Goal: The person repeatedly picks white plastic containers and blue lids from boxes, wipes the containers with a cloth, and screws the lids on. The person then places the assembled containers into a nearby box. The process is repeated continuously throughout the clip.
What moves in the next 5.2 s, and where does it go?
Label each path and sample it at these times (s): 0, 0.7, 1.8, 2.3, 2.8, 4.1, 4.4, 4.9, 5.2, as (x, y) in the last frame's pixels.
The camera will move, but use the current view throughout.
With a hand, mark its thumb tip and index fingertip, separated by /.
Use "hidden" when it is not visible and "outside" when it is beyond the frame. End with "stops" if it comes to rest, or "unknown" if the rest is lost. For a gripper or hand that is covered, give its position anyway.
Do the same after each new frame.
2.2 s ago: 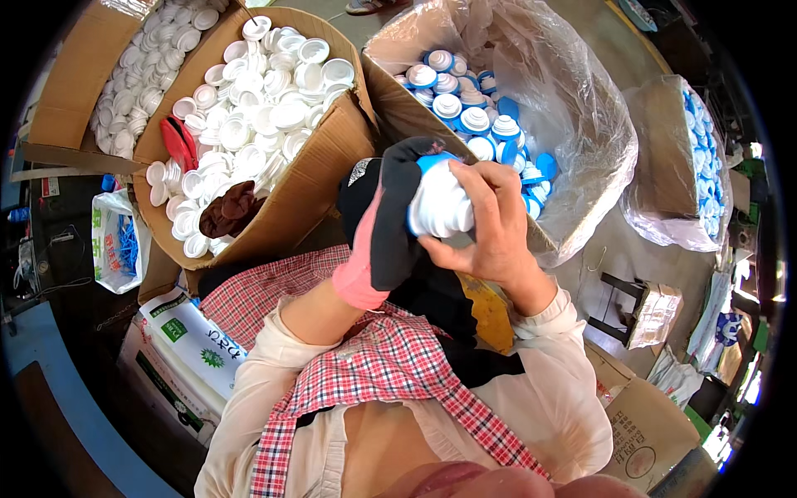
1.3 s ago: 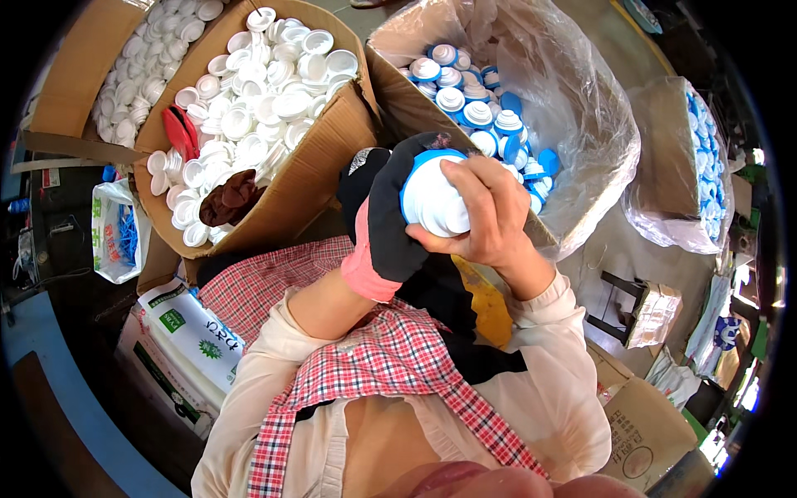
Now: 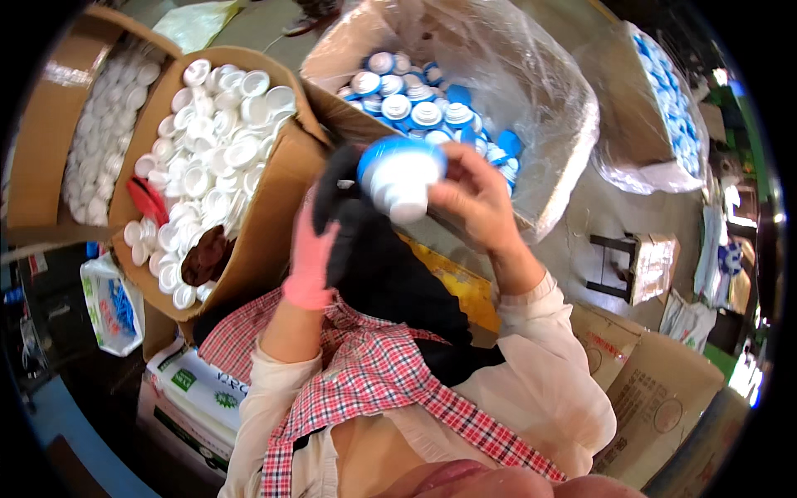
white container with blue lid: (401, 178) (460, 118) hidden hidden hidden hidden hidden hidden hidden
plastic-lined cardboard box full of lidded containers: (645, 110) (645, 110) (645, 110) (645, 110) (645, 110) (643, 107) (650, 123) (637, 142) (637, 142)
left hand: (353, 200)/(348, 149) (265, 226)/(249, 205) (269, 227)/(248, 206) (271, 233)/(245, 210) (268, 218)/(246, 202) (225, 249)/(210, 236) (232, 239)/(216, 228) (239, 227)/(222, 219) (236, 231)/(219, 222)
right hand: (431, 188)/(429, 163) (454, 152)/(465, 134) (407, 138)/(396, 113) (407, 116)/(398, 98) (581, 201)/(607, 187) (652, 146)/(658, 150) (633, 163)/(638, 167) (628, 191)/(646, 175) (653, 150)/(664, 155)

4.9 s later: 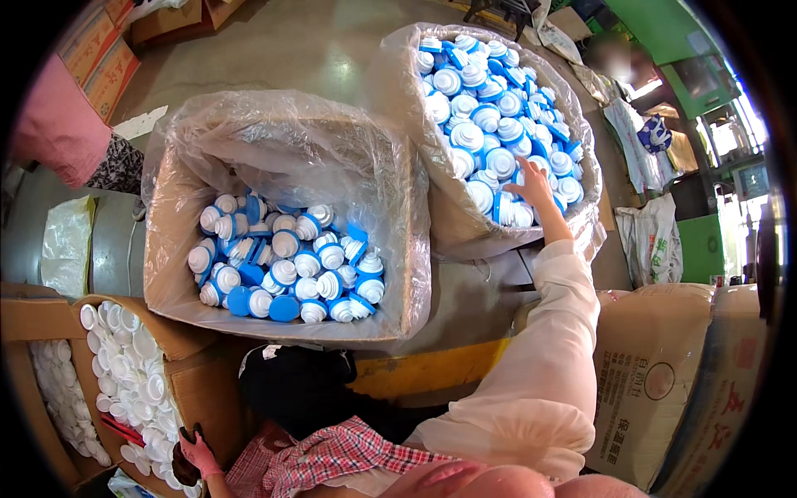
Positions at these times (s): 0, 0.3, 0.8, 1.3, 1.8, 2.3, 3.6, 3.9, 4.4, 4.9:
white container with blue lid: hidden hidden (511, 118) (364, 195) hidden hidden hidden hidden hidden hidden
white container with blue lid: hidden hidden hidden hidden hidden hidden hidden (483, 76) (346, 150) hidden
right hand: (506, 189)/(519, 157) (514, 125)/(530, 118) (503, 134)/(505, 111) (381, 216)/(372, 178) (442, 118)/(480, 95) (444, 146)/(447, 112) (436, 82)/(468, 64) (470, 73)/(507, 73) (353, 179)/(352, 125) (414, 197)/(418, 170)

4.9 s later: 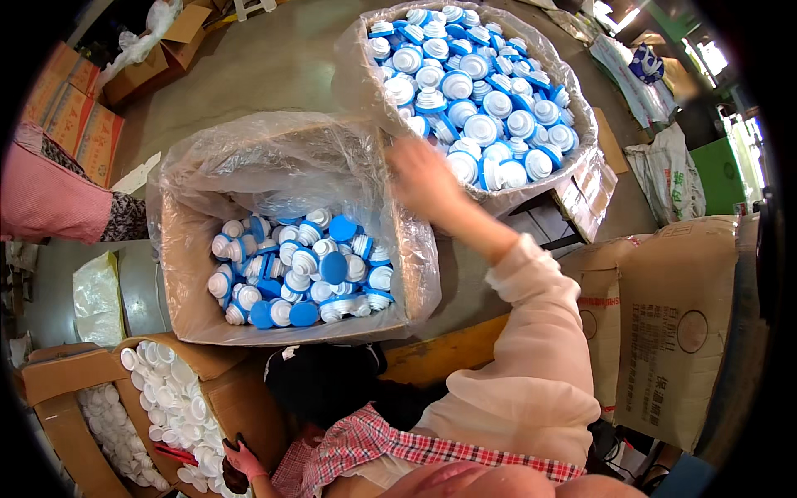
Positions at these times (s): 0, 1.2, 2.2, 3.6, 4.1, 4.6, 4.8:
white container with blue lid: hidden hidden hidden (432, 76) (420, 72) (250, 256) (229, 261)
right hand: (393, 184)/(390, 157) (344, 264)/(345, 226) (535, 177)/(537, 141) (424, 105)/(390, 85) (420, 91)/(410, 64) (258, 276)/(245, 238) (296, 156)/(289, 113)

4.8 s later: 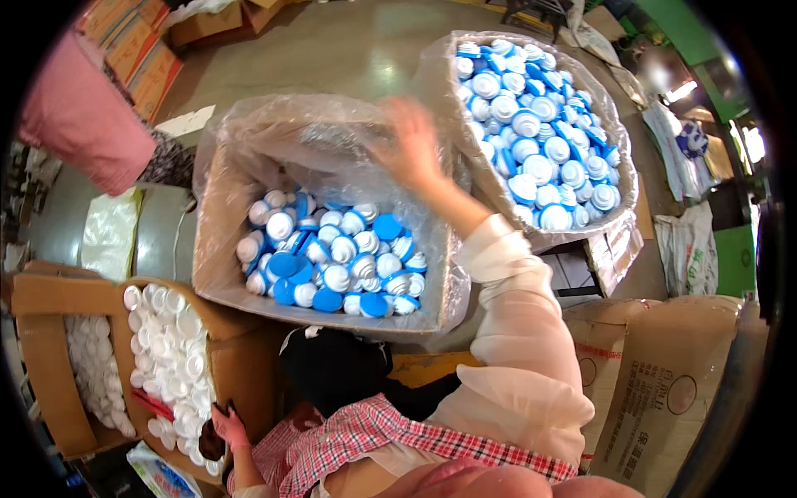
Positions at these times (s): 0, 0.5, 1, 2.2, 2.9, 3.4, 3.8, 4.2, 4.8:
white container with blue lid: (503, 108) (503, 108) (386, 131) hidden hidden hidden hidden hidden hidden
brown cloth: (212, 441) (212, 441) (212, 441) (212, 441) (212, 441) (210, 443) (214, 440) (178, 462) (200, 443)
blue lid: hidden hidden hidden (236, 473) (236, 473) (233, 476) (181, 459) (190, 460) (190, 460)
blue lid: hidden hidden hidden (225, 450) (220, 443) (229, 483) (220, 477) (207, 469) (178, 446)
left hand: (228, 407)/(211, 402) (224, 409)/(207, 403) (236, 407)/(220, 403) (279, 478)/(280, 479) (230, 432)/(217, 434) (234, 471)/(231, 480) (185, 458)/(173, 454) (172, 439)/(171, 427) (173, 437)/(170, 422)
right hand: (375, 145)/(383, 103) (495, 124)/(512, 89) (383, 149)/(392, 113) (215, 434)/(202, 431) (235, 439)/(227, 430) (227, 433)/(213, 428) (229, 424)/(214, 420) (188, 446)/(174, 443) (207, 417)/(201, 410)

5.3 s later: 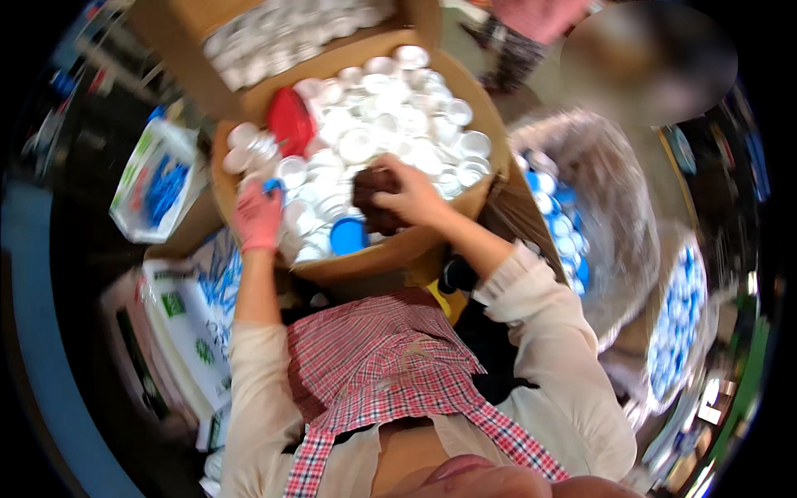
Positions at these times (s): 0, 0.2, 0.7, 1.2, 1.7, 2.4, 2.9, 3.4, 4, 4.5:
brown cloth: (377, 199) (343, 181) (359, 213) (380, 216) stops
blue lid: (271, 188) (317, 195) (338, 220) (280, 186) (303, 190) (312, 185) (309, 187) (319, 181) (340, 163) (352, 175)
white plastic container: hidden hidden hidden (428, 159) (361, 167) (344, 186) (343, 187) (340, 192) (352, 175) (374, 182)
left hand: (276, 190)/(262, 191) (312, 193)/(311, 179) (336, 183)/(348, 180) (250, 171)/(295, 147) (275, 167)/(323, 147) (347, 187)/(334, 146) (357, 198)/(331, 150) (335, 198)/(338, 146) (344, 185)/(335, 159) (362, 193)/(344, 172)
right hand: (377, 197)/(375, 171) (351, 197)/(337, 174) (356, 195)/(342, 172) (425, 169)/(425, 156) (370, 179)/(363, 138) (347, 214)/(349, 161) (346, 214)/(346, 163) (349, 206)/(349, 163) (357, 187)/(361, 147) (382, 126)/(380, 161)

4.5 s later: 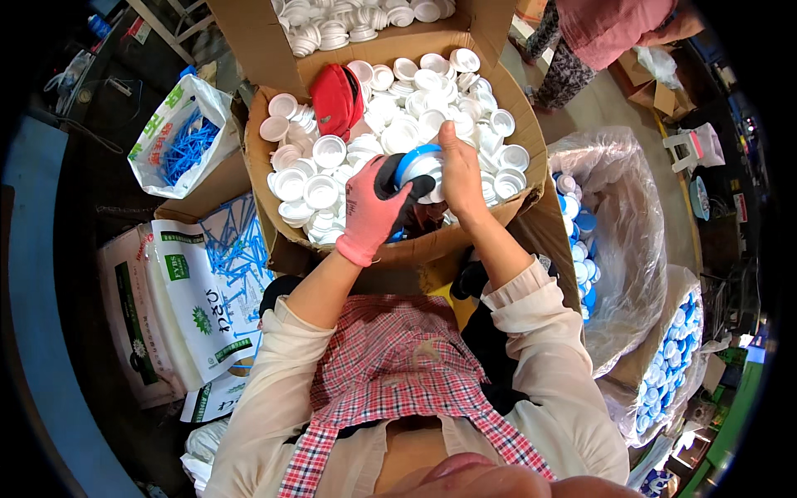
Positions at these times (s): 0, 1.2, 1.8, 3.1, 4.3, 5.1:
blue lid: (416, 166) (425, 159) (578, 253) hidden hidden hidden
blue lid: (395, 234) (395, 234) (395, 234) (308, 160) (353, 159) (349, 168)
white plastic container: (426, 177) (421, 171) (577, 258) hidden hidden hidden
white plastic container: hidden hidden hidden hidden (448, 135) (379, 173)
left hand: (412, 186)/(396, 161) (426, 162)/(418, 157) (366, 192)/(354, 175) (344, 158)/(348, 127) (323, 134)/(377, 122) (358, 160)/(376, 133)
right hand: (447, 123)/(434, 157) (433, 177)/(440, 157) (575, 247)/(592, 246) (452, 131)/(459, 123) (464, 165)/(454, 104) (390, 201)/(380, 151)

